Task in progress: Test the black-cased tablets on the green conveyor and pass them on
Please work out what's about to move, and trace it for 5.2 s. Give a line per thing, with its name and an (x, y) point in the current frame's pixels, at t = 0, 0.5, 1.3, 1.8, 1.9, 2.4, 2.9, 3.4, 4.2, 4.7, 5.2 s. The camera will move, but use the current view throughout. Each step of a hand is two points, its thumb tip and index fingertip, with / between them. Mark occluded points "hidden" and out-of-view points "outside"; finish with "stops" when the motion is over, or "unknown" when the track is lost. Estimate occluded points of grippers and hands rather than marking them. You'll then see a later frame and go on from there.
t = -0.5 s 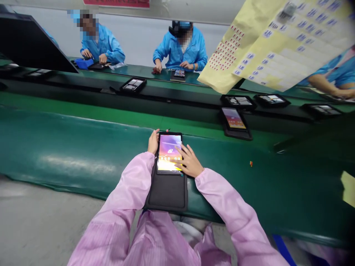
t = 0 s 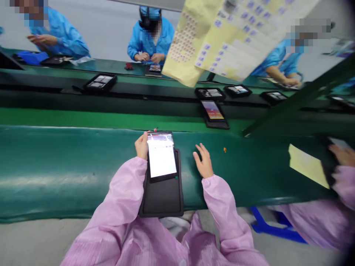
black tablet: (162, 156) (168, 143) (165, 148) (164, 155) (164, 156) (164, 156) (164, 156) (164, 147) stops
small red and white test card: (155, 130) (161, 119) hidden hidden hidden hidden hidden (161, 121) (158, 120) stops
left hand: (148, 132)/(151, 132) (150, 120)/(155, 121) (147, 126)/(156, 126) (163, 129)/(162, 129) (162, 129)/(161, 131) (156, 131)/(157, 133) (156, 131)/(158, 132) (147, 116)/(158, 123) (146, 129)/(163, 131) (144, 131)/(159, 129) (146, 131)/(162, 132)
right hand: (197, 152)/(197, 145) (224, 144)/(227, 146) (162, 126)/(165, 127) (163, 133)/(165, 133) (163, 134)/(165, 135) (162, 135)/(162, 138) (163, 135)/(162, 138) (175, 147)/(174, 131) (170, 167)/(168, 155) (153, 150)/(154, 134) (154, 165)/(158, 147)

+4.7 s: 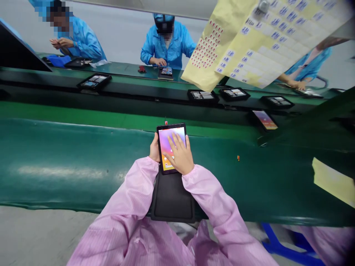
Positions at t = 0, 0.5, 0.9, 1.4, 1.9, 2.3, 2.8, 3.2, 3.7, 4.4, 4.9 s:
black tablet: (173, 149) (175, 149) (173, 149) (172, 147) (165, 143) (161, 143) (162, 144) (163, 143) (165, 144) (169, 148) (175, 157)
small red and white test card: (166, 123) (168, 124) (166, 124) (162, 123) (147, 131) (142, 131) (143, 130) (142, 129) (149, 128) (153, 125) (172, 129)
left hand: (157, 133)/(171, 132) (158, 133)/(174, 135) (157, 133)/(173, 135) (153, 133)/(171, 131) (144, 147)/(163, 137) (140, 146)/(154, 136) (142, 146)/(152, 136) (142, 146)/(151, 136) (144, 146)/(163, 137) (147, 138)/(161, 132) (158, 138)/(173, 139)
right hand: (165, 153)/(167, 137) (165, 168)/(170, 150) (165, 178)/(170, 160) (176, 174)/(180, 158) (153, 152)/(164, 135) (149, 169)/(152, 152) (155, 162)/(166, 147) (154, 170)/(162, 153) (147, 153)/(163, 137) (185, 135)/(180, 132) (177, 129)/(176, 130)

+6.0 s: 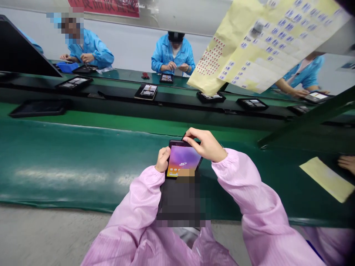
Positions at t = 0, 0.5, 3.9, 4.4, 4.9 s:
black tablet: (184, 160) (184, 161) (203, 118) stops
black tablet: (41, 106) (41, 106) (41, 106) (92, 103) (158, 119)
black tray: (41, 109) (41, 109) (41, 109) (92, 106) (158, 126)
left hand: (169, 147)/(173, 156) (169, 147)/(175, 156) (150, 115)/(145, 112) (109, 116)/(106, 114) (150, 149)/(150, 148)

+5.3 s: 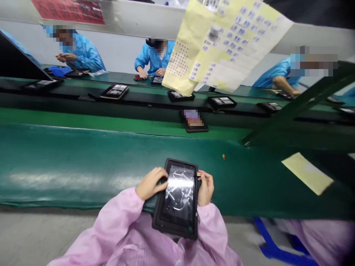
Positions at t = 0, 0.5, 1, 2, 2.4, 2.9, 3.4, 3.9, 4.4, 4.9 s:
black tablet: (179, 194) (181, 195) (185, 200) (187, 140) (180, 139) (175, 140) (170, 142) (168, 148) (164, 156) (170, 158)
black tray: (177, 199) (178, 198) (180, 203) (172, 176) stops
small orange tool: (224, 157) (224, 157) (224, 157) (225, 157) hidden hidden hidden (189, 176) hidden hidden
small red and white test card: (199, 174) (195, 170) (196, 169) (214, 163) stops
left hand: (169, 183)/(168, 179) (180, 176)/(171, 162) (179, 179)/(173, 165) (183, 133)/(176, 126) (178, 122)/(174, 121) (175, 124)/(172, 122) (172, 123)/(170, 123) (162, 125)/(172, 129) (156, 133)/(166, 136) (164, 133)/(168, 133)
right hand: (202, 174)/(200, 174) (200, 169)/(197, 170) (202, 169)/(198, 170) (220, 158)/(224, 157) (223, 150)/(225, 150) (176, 192)/(178, 196) (179, 190)/(182, 195) (189, 169)/(189, 172) (185, 139)/(186, 141) (186, 140)/(187, 141)

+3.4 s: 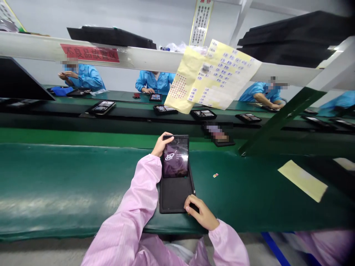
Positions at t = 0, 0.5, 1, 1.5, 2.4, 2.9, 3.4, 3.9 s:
black tablet: (176, 156) (174, 162) (171, 168) (178, 171) (174, 166) stops
small orange tool: hidden (194, 190) hidden hidden (191, 156) (189, 156) stops
left hand: (175, 137)/(172, 137) (164, 139)/(173, 143) (157, 146)/(168, 149) (165, 147)/(169, 146) (162, 145)/(172, 146) stops
right hand: (185, 206)/(188, 211) (193, 182)/(193, 185) (186, 151)/(187, 153) (187, 152)/(188, 153) (193, 149)/(192, 148) unknown

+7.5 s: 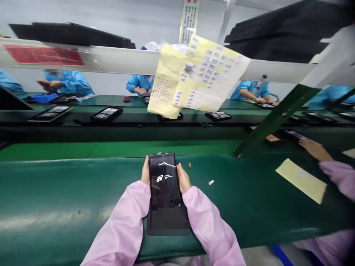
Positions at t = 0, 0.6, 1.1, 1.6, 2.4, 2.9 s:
left hand: (150, 155)/(161, 153) (153, 156)/(164, 159) (144, 153)/(155, 152) outside unknown

